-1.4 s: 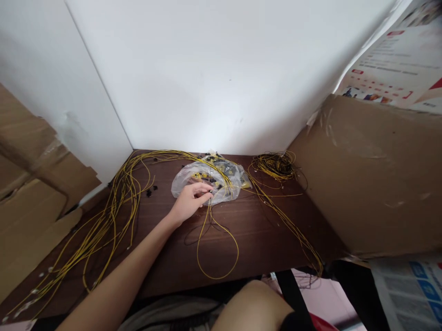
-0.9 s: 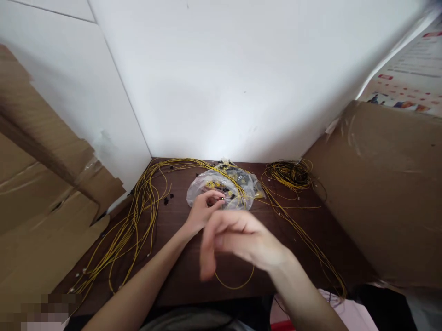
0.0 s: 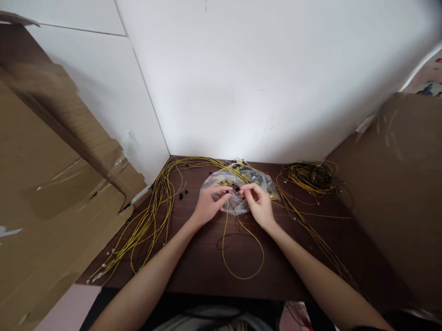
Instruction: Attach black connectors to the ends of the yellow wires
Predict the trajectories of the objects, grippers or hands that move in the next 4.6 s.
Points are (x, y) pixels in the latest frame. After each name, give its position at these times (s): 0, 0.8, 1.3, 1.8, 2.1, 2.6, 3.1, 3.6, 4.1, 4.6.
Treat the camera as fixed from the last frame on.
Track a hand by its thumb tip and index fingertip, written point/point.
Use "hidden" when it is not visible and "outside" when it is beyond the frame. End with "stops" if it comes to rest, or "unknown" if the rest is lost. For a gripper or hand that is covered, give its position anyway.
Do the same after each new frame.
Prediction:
looped yellow and black wire: (243, 278) (250, 272) (258, 281) (258, 280) (258, 280) (256, 286) (251, 280) (247, 280) stops
small black connector: (238, 188) (239, 194) (232, 200) (234, 200) (237, 199) (237, 200) (229, 197) stops
left hand: (230, 196)/(233, 190) (227, 196)/(227, 192) (236, 203)/(233, 195) (237, 203)/(239, 200) (237, 201)/(241, 198) (238, 202)/(239, 196) (232, 198)/(232, 194) stops
right hand: (245, 191)/(241, 191) (248, 196)/(240, 198) (235, 201)/(235, 202) (238, 200)/(237, 202) (241, 198)/(239, 200) (242, 200)/(239, 203) (254, 188)/(249, 188) (250, 194)/(237, 184) (248, 192)/(240, 193) (244, 192)/(239, 190)

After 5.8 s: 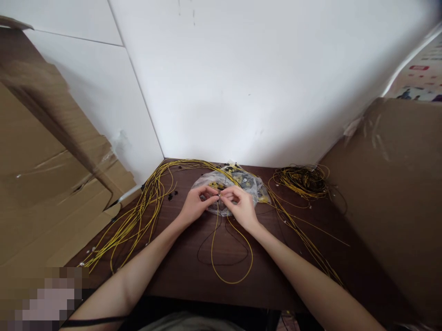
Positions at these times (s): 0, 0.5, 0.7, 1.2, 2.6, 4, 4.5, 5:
small black connector: (219, 196) (219, 194) (218, 195) (219, 196) (218, 195) (216, 200) (209, 190) hidden
left hand: (220, 197)/(218, 196) (219, 197)/(218, 194) (219, 197)/(218, 195) (220, 198)/(219, 196) (218, 197)/(217, 197) (220, 200)/(216, 202) (211, 191)/(214, 187) (211, 192)/(213, 189)
right hand: (222, 197)/(221, 195) (224, 195)/(221, 193) (223, 196)/(220, 196) (224, 196)/(222, 198) (222, 195)/(220, 195) (218, 200)/(216, 199) (231, 192)/(224, 190) (226, 199)/(219, 190)

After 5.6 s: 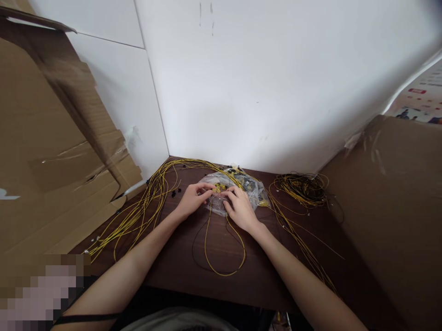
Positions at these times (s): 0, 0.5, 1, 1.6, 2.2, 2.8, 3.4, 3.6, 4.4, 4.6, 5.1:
right hand: (226, 201)/(221, 195) (227, 198)/(228, 188) (228, 197)/(227, 190) (227, 199)/(224, 192) (227, 199)/(224, 191) (227, 198)/(225, 193) (229, 194)/(228, 193) (230, 192)/(232, 193) (233, 191)/(230, 188) (236, 190)/(234, 187) (226, 195)/(224, 192)

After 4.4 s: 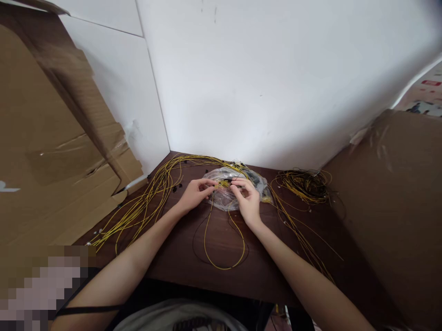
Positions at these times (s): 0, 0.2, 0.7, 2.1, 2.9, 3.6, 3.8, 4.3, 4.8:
looped yellow and black wire: (224, 268) (224, 268) (225, 272) (224, 274) (225, 275) stops
left hand: (218, 189)/(219, 186) (218, 189)/(219, 186) (220, 192)/(220, 188) (221, 195)/(220, 195) (220, 197)/(221, 199) (222, 198)/(221, 200) (222, 198)/(222, 200) (221, 192)/(224, 189) (223, 193)/(226, 190)
right hand: (234, 186)/(232, 184) (237, 185)/(235, 183) (227, 190)/(225, 188) (224, 193)/(222, 192) (225, 196)/(222, 196) (225, 197)/(223, 199) (225, 198)/(223, 199) (228, 191)/(227, 189) (227, 192)/(226, 191)

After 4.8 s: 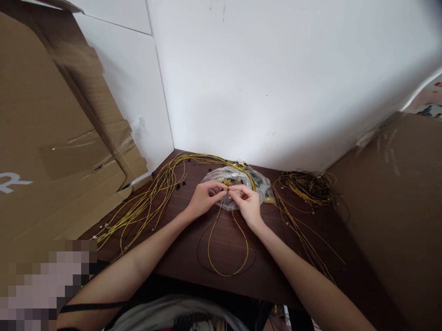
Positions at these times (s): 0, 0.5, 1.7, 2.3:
looped yellow and black wire: (227, 275) (228, 275) (242, 278) (247, 273)

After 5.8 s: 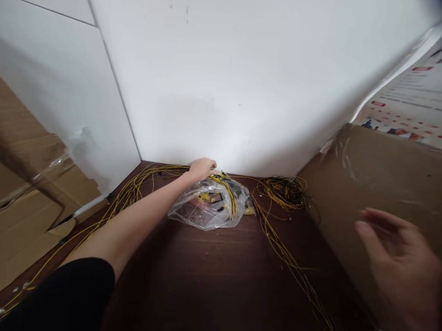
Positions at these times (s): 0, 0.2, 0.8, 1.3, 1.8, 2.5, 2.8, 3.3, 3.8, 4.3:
bundle of yellow wires with connectors: (278, 246) (278, 246) (278, 246) (278, 246) (273, 234) (273, 225) (272, 224) (266, 230) (262, 230) (261, 231)
left hand: (217, 173)/(216, 169) (215, 174)/(216, 172) (215, 172)/(219, 169) (209, 177)/(213, 175) (206, 178)/(212, 175) (207, 179)/(209, 182) (218, 160)/(220, 158) (217, 152)/(227, 157) (224, 156)/(233, 162) (229, 165)/(230, 174)
right hand: (347, 222)/(354, 208) (308, 209)/(305, 203) (223, 182)/(226, 176) (231, 184)/(233, 186) (233, 177)/(234, 183) (242, 166)/(244, 168) (240, 165)/(242, 167) (228, 178)/(230, 182) (225, 175)/(227, 177) (223, 178)/(227, 180)

